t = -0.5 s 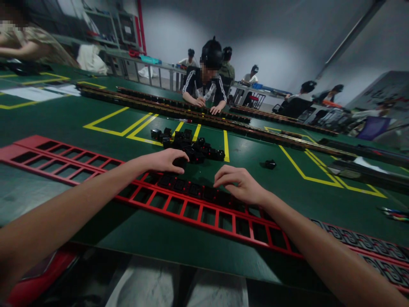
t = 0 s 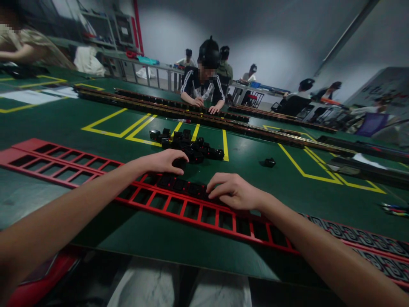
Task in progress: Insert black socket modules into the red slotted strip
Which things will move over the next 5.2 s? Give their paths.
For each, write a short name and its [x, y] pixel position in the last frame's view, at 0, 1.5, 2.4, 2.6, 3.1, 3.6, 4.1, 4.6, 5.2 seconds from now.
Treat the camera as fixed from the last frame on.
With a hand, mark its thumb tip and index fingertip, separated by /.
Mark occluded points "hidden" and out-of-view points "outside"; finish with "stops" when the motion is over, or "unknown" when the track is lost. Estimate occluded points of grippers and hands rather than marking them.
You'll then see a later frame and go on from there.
black socket module: [179, 164] [179, 163] [177, 161] [177, 165] [173, 166] [159, 194] [157, 197] stops
left hand: [183, 172]/[187, 162] [182, 173]/[188, 162] [185, 166]/[176, 160] [186, 162]/[187, 162] [178, 168]/[184, 166] [156, 194]/[166, 188] [157, 196]/[162, 193] [161, 192]/[158, 194] [162, 196]/[159, 189]
right hand: [219, 193]/[210, 201] [227, 175]/[219, 179] [225, 175]/[218, 179] [225, 175]/[219, 179] [225, 176]/[218, 179] stops

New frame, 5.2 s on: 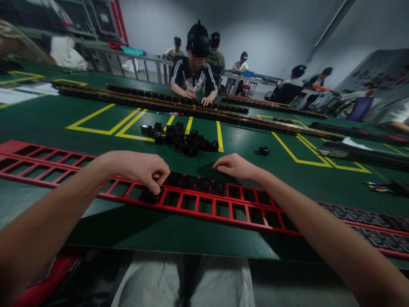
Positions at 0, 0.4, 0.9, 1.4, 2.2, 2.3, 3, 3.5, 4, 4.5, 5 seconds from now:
black socket module: [213, 146] [213, 146] [213, 146] [213, 146] [230, 159] [231, 157] [230, 160] [239, 181] [238, 187] stops
left hand: [158, 191]/[155, 184] [158, 192]/[169, 171] [167, 190]/[179, 176] [179, 178]/[177, 176] [180, 175]/[177, 177] stops
right hand: [218, 168]/[212, 171] [217, 168]/[212, 170] [227, 154]/[223, 156] [221, 161]/[215, 149] [223, 164]/[226, 160] [223, 161]/[225, 159] [228, 166]/[221, 159] [237, 181]/[227, 179] [238, 187]/[229, 182] [236, 188]/[229, 186] [233, 187]/[229, 187]

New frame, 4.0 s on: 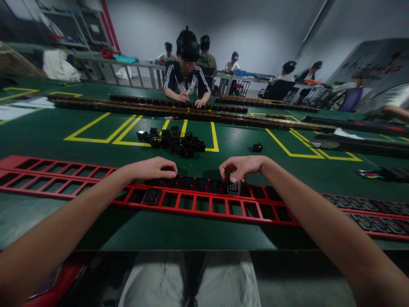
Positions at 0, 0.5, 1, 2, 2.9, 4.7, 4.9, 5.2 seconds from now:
pile of black socket modules: [177, 142] [177, 142] [177, 142] [177, 142] [177, 142] [177, 142] [177, 145] [179, 157]
right hand: [232, 183]/[224, 180] [231, 185]/[224, 183] [228, 184]/[225, 184] [225, 183]/[224, 183] [225, 189]/[226, 179] [191, 145]/[193, 133] [179, 144]/[183, 136] [193, 153]/[191, 149]

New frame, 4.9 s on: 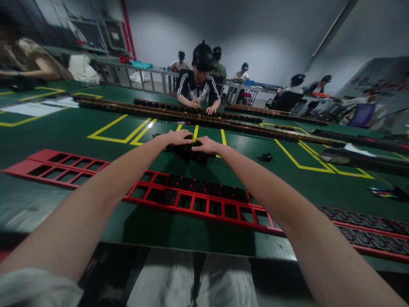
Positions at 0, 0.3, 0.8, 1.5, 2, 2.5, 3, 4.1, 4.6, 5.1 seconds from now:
pile of black socket modules: [190, 151] [193, 162] [201, 169] [184, 157] stops
left hand: [194, 142]/[194, 135] [189, 152]/[188, 149] [200, 171]/[206, 162] [205, 175]/[213, 166] [202, 165]/[208, 160] [205, 163]/[202, 168] [204, 169]/[202, 170] [203, 173]/[202, 170] stops
right hand: [192, 150]/[195, 143] [205, 160]/[203, 155] [221, 168]/[214, 159] [215, 157]/[210, 158] [219, 169]/[204, 153] [206, 177]/[209, 166] [206, 177]/[208, 166] [208, 178]/[202, 165] stops

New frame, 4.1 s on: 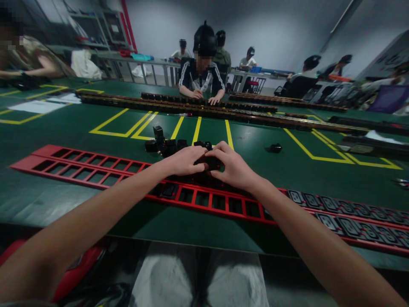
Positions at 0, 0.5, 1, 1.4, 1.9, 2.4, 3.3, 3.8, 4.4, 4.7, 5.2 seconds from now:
black socket module: [210, 162] [211, 163] [210, 164] [210, 164] [212, 173] [212, 170] [209, 168] [213, 170] [194, 188] [191, 190] [190, 194]
left hand: [206, 166]/[205, 162] [207, 167]/[205, 162] [207, 169]/[204, 163] [207, 168]/[205, 162] [209, 166]/[201, 170] [209, 160]/[200, 168] [207, 175]/[208, 167] [206, 172]/[205, 168] [205, 165]/[203, 166] [207, 165]/[204, 165] [204, 161]/[210, 153]
right hand: [211, 170]/[204, 157] [211, 172]/[204, 158] [211, 173]/[204, 160] [211, 172]/[205, 159] [205, 186]/[205, 172] [205, 179]/[205, 169] [207, 169]/[205, 165] [209, 177]/[204, 165] [204, 193]/[184, 185] [191, 199]/[188, 190] [186, 204]/[186, 195]

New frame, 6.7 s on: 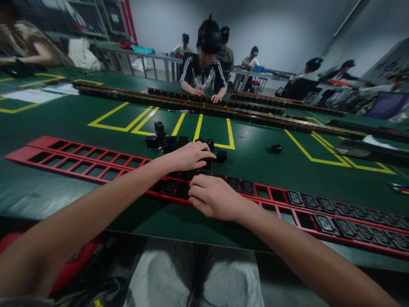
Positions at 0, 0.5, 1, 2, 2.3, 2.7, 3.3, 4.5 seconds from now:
black socket module: hidden [211, 156] [210, 160] [204, 171] [209, 166] [208, 176] [208, 191] [208, 195]
right hand: [190, 199]/[191, 200] [223, 160]/[216, 151] [214, 168]/[209, 155] [207, 183]/[194, 168] [214, 173]/[206, 163] [209, 180]/[199, 172] [204, 194]/[197, 194] [202, 202]/[205, 200]

